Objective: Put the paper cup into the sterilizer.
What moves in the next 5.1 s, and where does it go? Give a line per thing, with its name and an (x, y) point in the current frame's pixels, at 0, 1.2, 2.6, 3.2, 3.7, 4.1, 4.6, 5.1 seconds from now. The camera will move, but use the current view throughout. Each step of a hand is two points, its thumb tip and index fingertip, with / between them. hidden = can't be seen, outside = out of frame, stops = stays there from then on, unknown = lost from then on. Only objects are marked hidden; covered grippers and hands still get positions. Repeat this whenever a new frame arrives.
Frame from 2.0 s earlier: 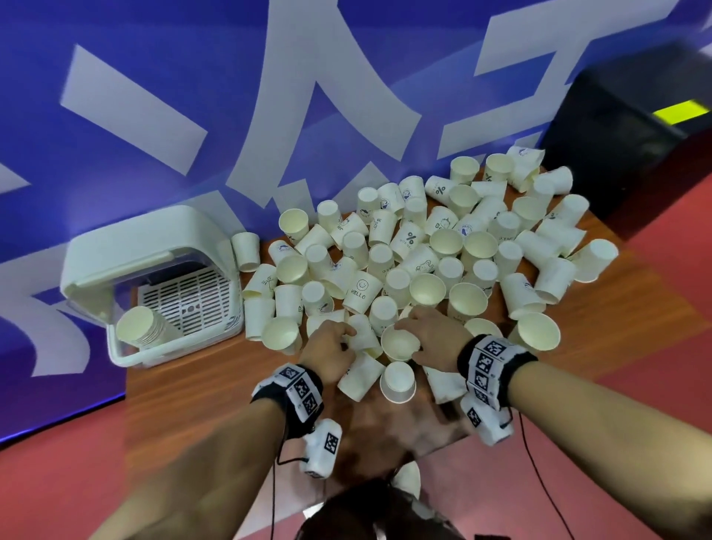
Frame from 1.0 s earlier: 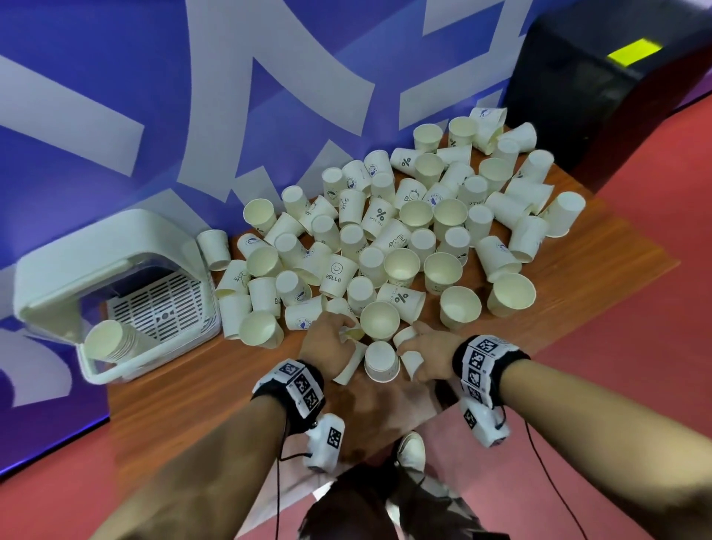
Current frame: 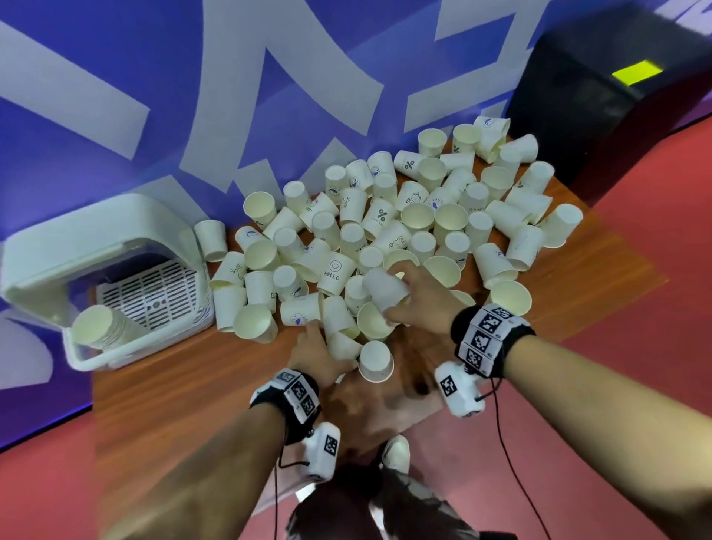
white paper cup: (344, 350) (200, 339) (46, 322) (75, 325) (53, 335) hidden hidden hidden
white paper cup: (385, 289) (219, 273) (69, 284) (78, 292) (70, 316) (88, 326) (93, 327) (59, 330)
left hand: (358, 364)/(322, 329) (220, 361)/(190, 313) (81, 327)/(49, 305) (103, 334)/(82, 311) (45, 359)/(39, 333) (31, 367)/(25, 342) (25, 372)/(20, 346) (18, 361)/(13, 333)
right hand: (385, 318)/(389, 276) (226, 287)/(225, 247) (82, 301)/(63, 255) (78, 307)/(70, 263) (67, 333)/(52, 295) (82, 343)/(68, 306) (86, 345)/(72, 311) (43, 341)/(40, 302)

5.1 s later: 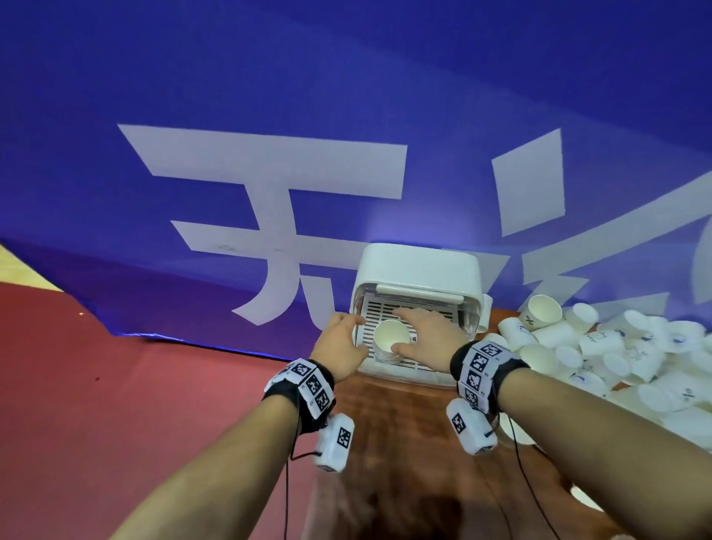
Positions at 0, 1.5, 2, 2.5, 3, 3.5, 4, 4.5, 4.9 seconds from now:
white paper cup with HELLO smiley: outside outside outside outside (582, 534) (606, 504) (654, 426) (518, 375) (425, 337)
white paper cup with HELLO smiley: hidden outside outside (694, 539) (678, 536) outside outside (618, 395) (486, 341)
left hand: (365, 347)/(364, 321) outside/(679, 536) outside outside/(622, 525) outside/(589, 517) (647, 524)/(615, 495) outside/(657, 425) (561, 421)/(515, 350) (454, 345)/(424, 321)
right hand: (392, 344)/(393, 309) outside outside outside/(678, 499) outside/(649, 491) outside/(698, 481) outside (622, 401)/(608, 349) (488, 351)/(475, 314)

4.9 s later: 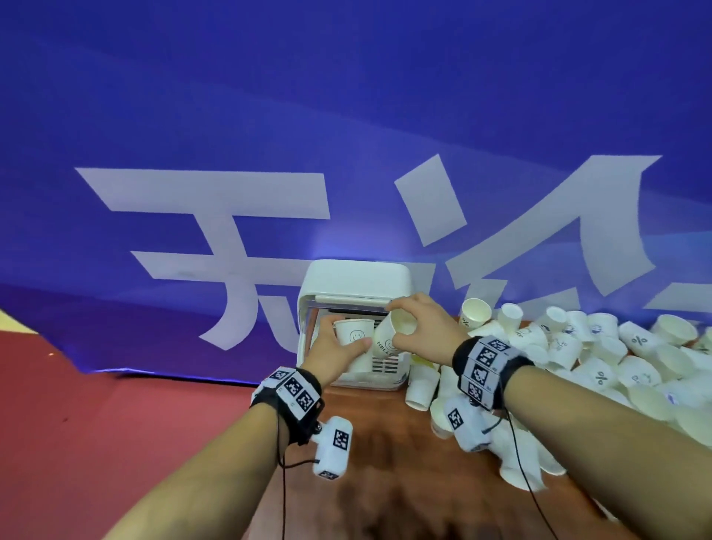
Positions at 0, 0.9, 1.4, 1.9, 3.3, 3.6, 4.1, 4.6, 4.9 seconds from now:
white paper cup with HELLO smiley: (354, 337) (318, 323) (331, 336) (336, 341) hidden hidden hidden hidden hidden
white paper cup with HELLO smiley: (393, 332) (353, 317) (360, 321) (369, 320) (329, 342) (329, 341) (329, 339) (336, 340) (329, 322)
stack of white paper cups: (334, 353) (334, 353) (334, 353) (334, 353) (334, 353) (334, 353) (334, 353) (338, 353) (331, 334)
left hand: (369, 339)/(346, 321) (332, 338)/(318, 307) (340, 355)/(329, 324) (341, 355)/(330, 327) (283, 358)/(285, 350) (286, 360)/(288, 354) (303, 361)/(301, 345) (326, 361)/(325, 339) (322, 344)/(321, 321)
right hand: (394, 340)/(385, 310) (357, 331)/(356, 296) (365, 329)/(360, 298) (376, 332)/(368, 299) (328, 353)/(323, 324) (327, 353)/(324, 326) (327, 340)/(330, 319) (343, 345)/(346, 342) (339, 329)/(336, 326)

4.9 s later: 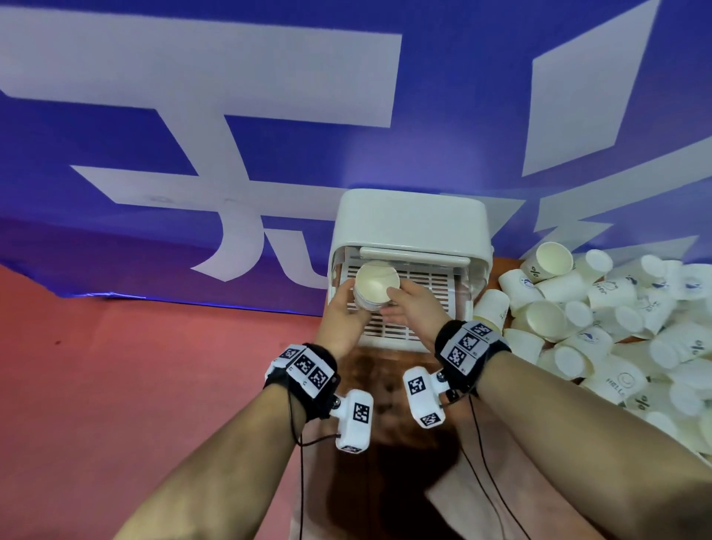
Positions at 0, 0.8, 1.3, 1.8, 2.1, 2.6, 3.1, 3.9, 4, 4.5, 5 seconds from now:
stack of white paper cups: (374, 293) (359, 272) (360, 264) stops
left hand: (368, 312)/(365, 281) (367, 296)/(356, 264) (368, 309)/(362, 284) (409, 331)/(404, 307) (531, 379)/(526, 351) outside outside outside outside outside outside
right hand: (389, 292)/(383, 286) (372, 271)/(365, 266) (388, 291)/(394, 276) (450, 320)/(443, 302) (593, 377)/(578, 353) outside outside outside outside outside outside

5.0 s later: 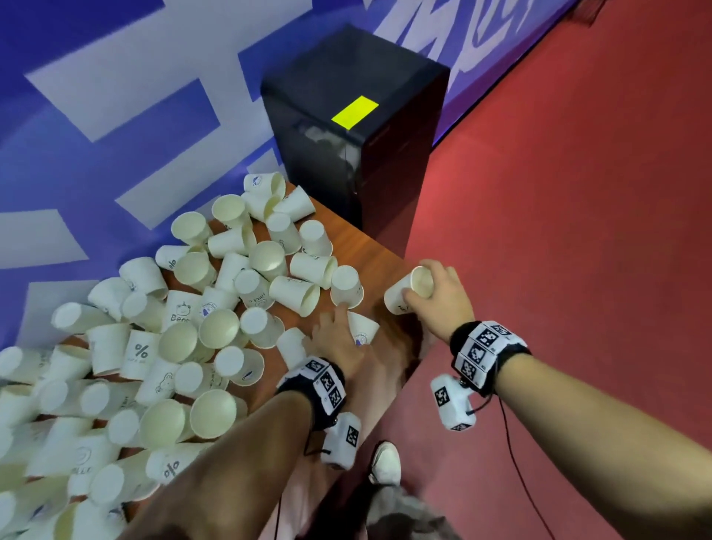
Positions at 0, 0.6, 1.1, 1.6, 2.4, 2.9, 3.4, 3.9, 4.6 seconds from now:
white paper cup: (408, 291) (403, 280) (318, 266) (14, 399) outside outside outside outside outside
white paper cup with blue logo: (359, 328) (359, 324) (282, 305) outside outside outside outside outside hidden
left hand: (368, 345)/(344, 305) (372, 332)/(352, 297) (297, 329)/(268, 291) outside outside outside outside outside outside
right hand: (405, 293)/(418, 264) (402, 281)/(413, 253) (310, 270)/(313, 229) (3, 436)/outside outside outside outside outside outside

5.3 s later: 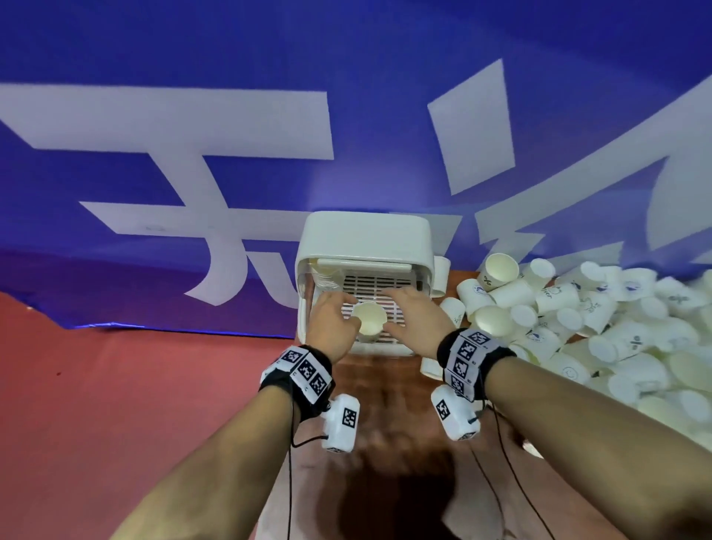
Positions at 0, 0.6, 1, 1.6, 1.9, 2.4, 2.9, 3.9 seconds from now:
white paper cup: outside outside outside outside outside outside outside (546, 435)
white paper cup: hidden hidden hidden outside outside outside outside (656, 419)
left hand: (353, 320)/(355, 301) (557, 364)/(561, 340) outside outside outside outside outside (587, 460)/(531, 411)
right hand: (385, 322)/(384, 288) (596, 363)/(591, 322) outside outside outside outside outside (670, 424)/(668, 388)

